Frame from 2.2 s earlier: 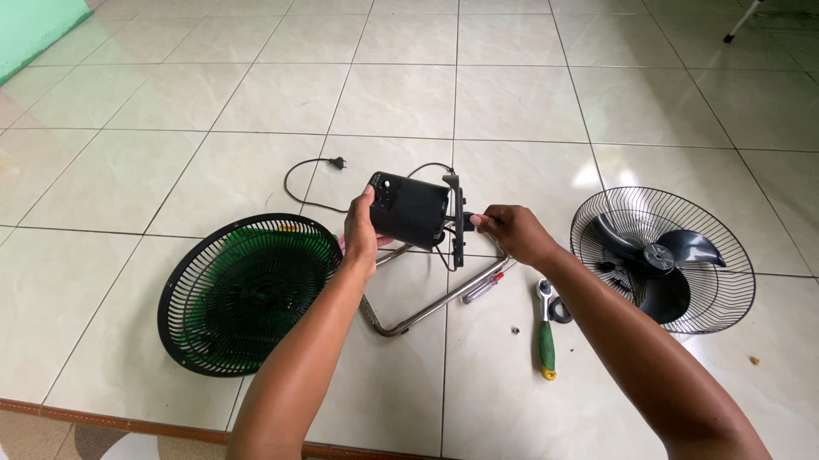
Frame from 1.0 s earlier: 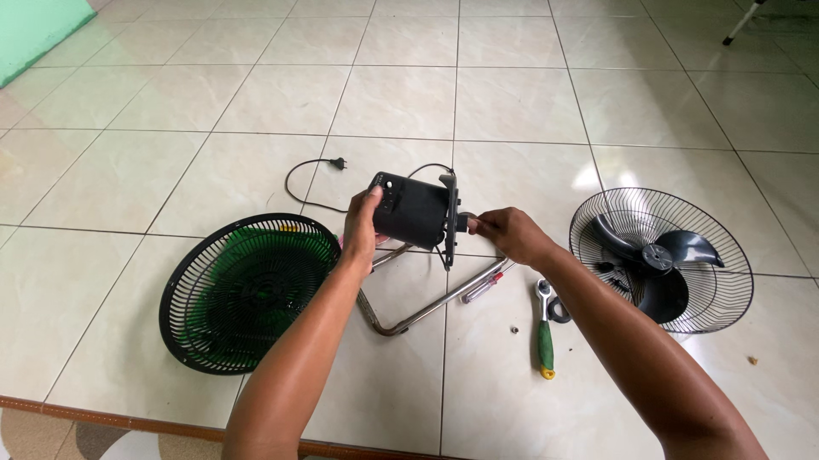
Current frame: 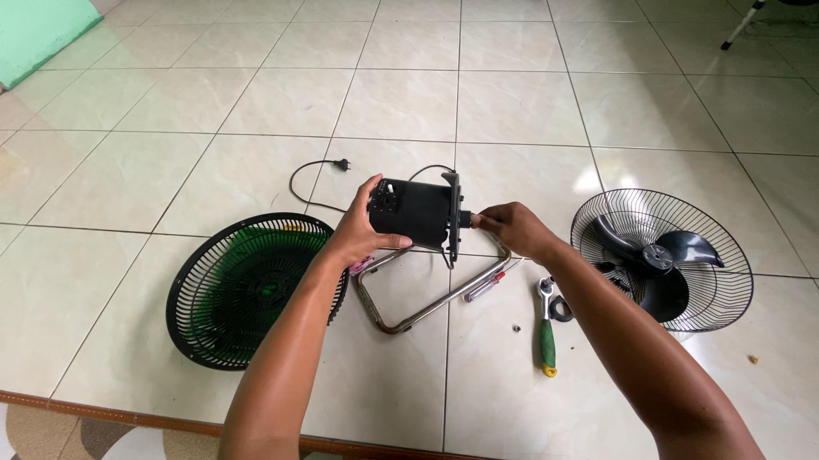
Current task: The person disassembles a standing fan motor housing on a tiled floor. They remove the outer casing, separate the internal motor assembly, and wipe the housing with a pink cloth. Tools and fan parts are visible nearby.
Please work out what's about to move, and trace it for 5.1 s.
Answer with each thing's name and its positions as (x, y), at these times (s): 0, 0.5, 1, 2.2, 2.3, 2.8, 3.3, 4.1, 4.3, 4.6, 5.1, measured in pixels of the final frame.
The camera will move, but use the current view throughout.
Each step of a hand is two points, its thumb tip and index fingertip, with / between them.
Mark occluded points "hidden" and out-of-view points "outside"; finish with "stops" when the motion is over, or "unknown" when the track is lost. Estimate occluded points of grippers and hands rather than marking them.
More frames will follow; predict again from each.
black plastic motor front cover: (456, 218) (457, 221) (457, 220) (459, 215) (458, 214) (458, 213) (438, 227) (438, 227) (438, 227) (438, 227) (453, 217)
left hand: (410, 247)/(379, 175) (412, 250)/(395, 179) (407, 249)/(394, 189) (407, 232)/(379, 172) (405, 231)/(364, 163) (403, 232)/(382, 174) (402, 228)/(379, 171) (383, 199)/(382, 175) (384, 194)/(385, 176) (381, 195)/(383, 175) (384, 186)/(370, 165)
right hand: (471, 219)/(477, 226) (473, 220)/(476, 229) (473, 219)/(477, 230) (474, 216)/(476, 225) (475, 217)/(476, 228) (476, 217)/(482, 227) (466, 200)/(464, 167) (405, 245)/(390, 171) (404, 246)/(392, 173) (413, 230)/(410, 153) (451, 208)/(473, 209)

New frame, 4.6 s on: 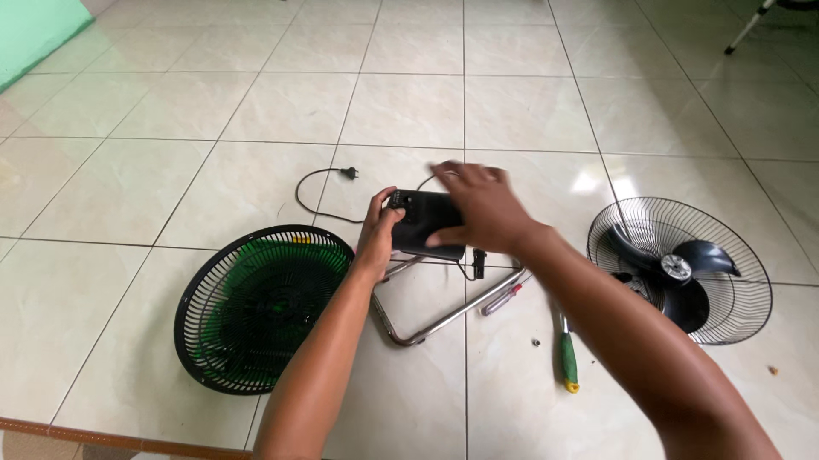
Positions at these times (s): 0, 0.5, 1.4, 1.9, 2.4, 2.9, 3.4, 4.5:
black plastic motor front cover: (479, 259) (485, 239) stops
left hand: (399, 211)/(399, 190) (403, 203)/(386, 180) (466, 254)/(389, 204) (463, 259)/(390, 207) (408, 216)/(395, 214) (404, 216)/(400, 215) (387, 210)/(405, 217) (385, 211)/(410, 222)
right hand: (433, 248)/(431, 168) (471, 224)/(490, 224) (467, 222)/(478, 229) stops

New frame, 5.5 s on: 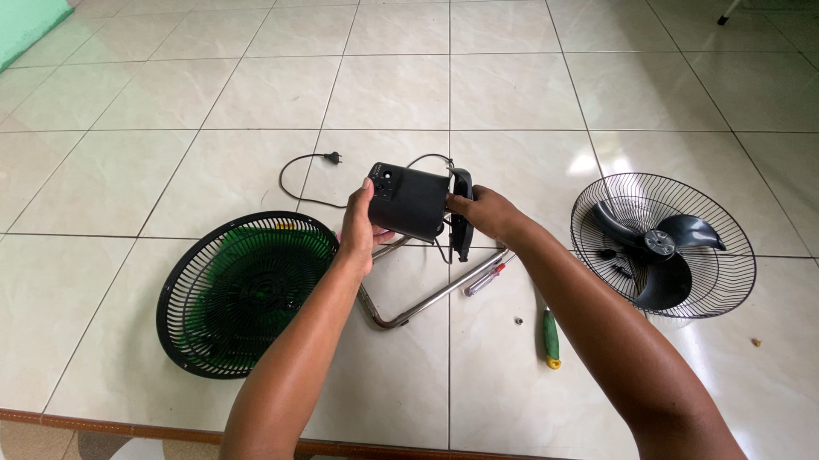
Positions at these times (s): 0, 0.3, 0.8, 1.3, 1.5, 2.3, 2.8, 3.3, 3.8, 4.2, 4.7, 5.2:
black plastic motor front cover: (462, 215) (461, 215) (454, 214) (457, 216) (457, 217) (455, 215) (452, 219) (465, 207) (488, 207) (473, 225) (454, 199) (454, 199)
left hand: (366, 183)/(377, 189) (367, 187)/(387, 200) (360, 178)/(373, 187) (371, 185)/(364, 185) (374, 184)/(363, 186) (418, 231)/(377, 155) (390, 249)/(419, 181) (393, 250)/(409, 178) (394, 247)/(409, 175) (398, 247)/(405, 170) (379, 210)/(346, 175) (389, 205)/(365, 174)
right hand: (447, 198)/(457, 206) (444, 198)/(457, 207) (439, 211)/(462, 205) (439, 208)/(456, 209) (440, 211)/(453, 210) (435, 201)/(451, 204) (430, 206)/(449, 218) (446, 192)/(464, 209) (471, 217)/(482, 208) (500, 207)/(503, 207) (439, 211)/(440, 193) (436, 212)/(437, 203)

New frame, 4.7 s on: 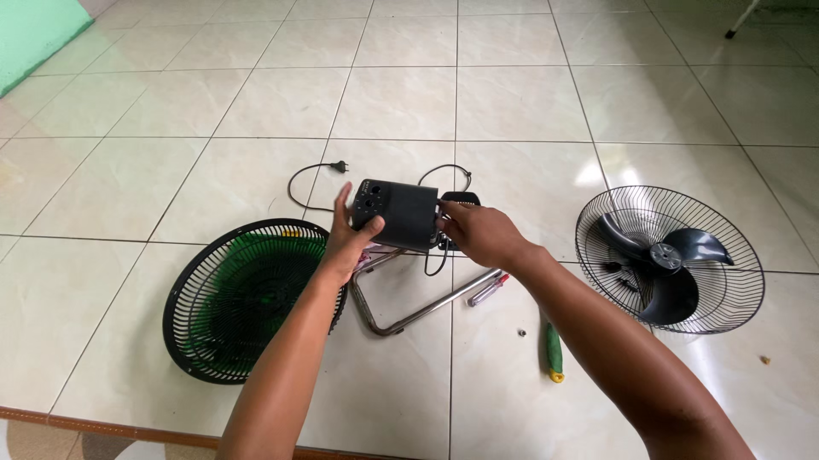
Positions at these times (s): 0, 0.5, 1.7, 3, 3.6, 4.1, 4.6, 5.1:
black fan motor housing: (395, 215) (397, 215) (396, 215) (410, 204) (410, 205) (405, 207) stops
left hand: (381, 220)/(350, 184) (391, 215)/(368, 184) (368, 200)/(364, 186) (386, 181)/(383, 186) (388, 186)/(384, 190) (382, 185)/(374, 194) (390, 194)/(380, 194) (385, 189)/(401, 194)
right hand: (441, 221)/(442, 203) (438, 223)/(439, 214) (432, 226)/(439, 218) (432, 242)/(440, 214) (439, 242)/(446, 223) (443, 245)/(453, 240) (436, 236)/(445, 217) (437, 235)/(442, 223)

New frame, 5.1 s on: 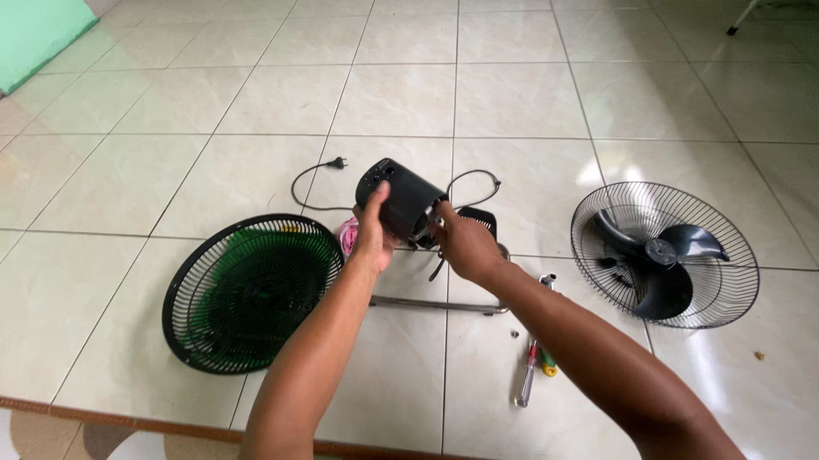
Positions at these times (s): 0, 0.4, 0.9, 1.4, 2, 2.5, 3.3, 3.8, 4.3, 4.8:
left hand: (384, 185)/(401, 191) (370, 182)/(370, 191) (398, 180)/(347, 167) (421, 235)/(377, 178) (411, 227)/(373, 183) (354, 180)/(389, 193) (367, 179)/(398, 189) (367, 180)/(392, 192) (365, 176)/(387, 186) (365, 179)/(390, 185)

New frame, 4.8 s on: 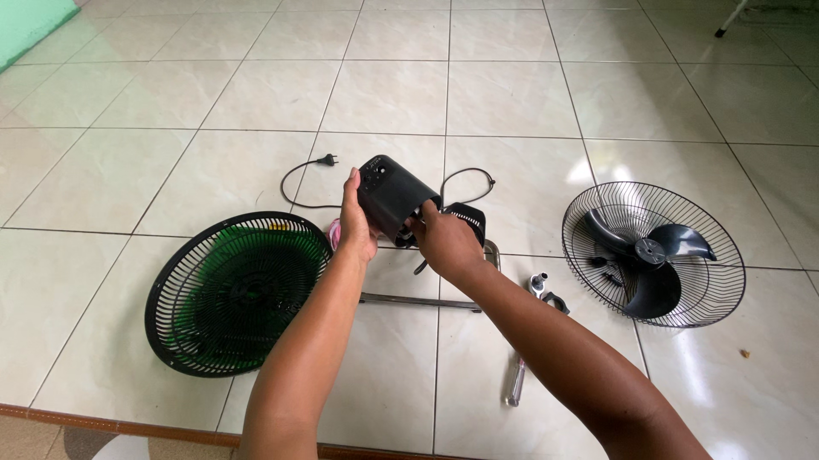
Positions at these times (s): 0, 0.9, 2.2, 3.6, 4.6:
black fan motor housing: (395, 198) (391, 200) (388, 188) stops
chrome tube fan stand: (421, 275) (421, 278) (471, 288) (477, 278) (476, 283)
left hand: (353, 173)/(379, 178) (357, 184)/(397, 189) (374, 184)/(356, 163) (351, 189)/(347, 166) (355, 188)/(349, 165)
right hand: (409, 218)/(427, 221) (425, 236)/(433, 211) (397, 195)/(395, 185) (387, 203)/(385, 189) (386, 200)/(388, 187)

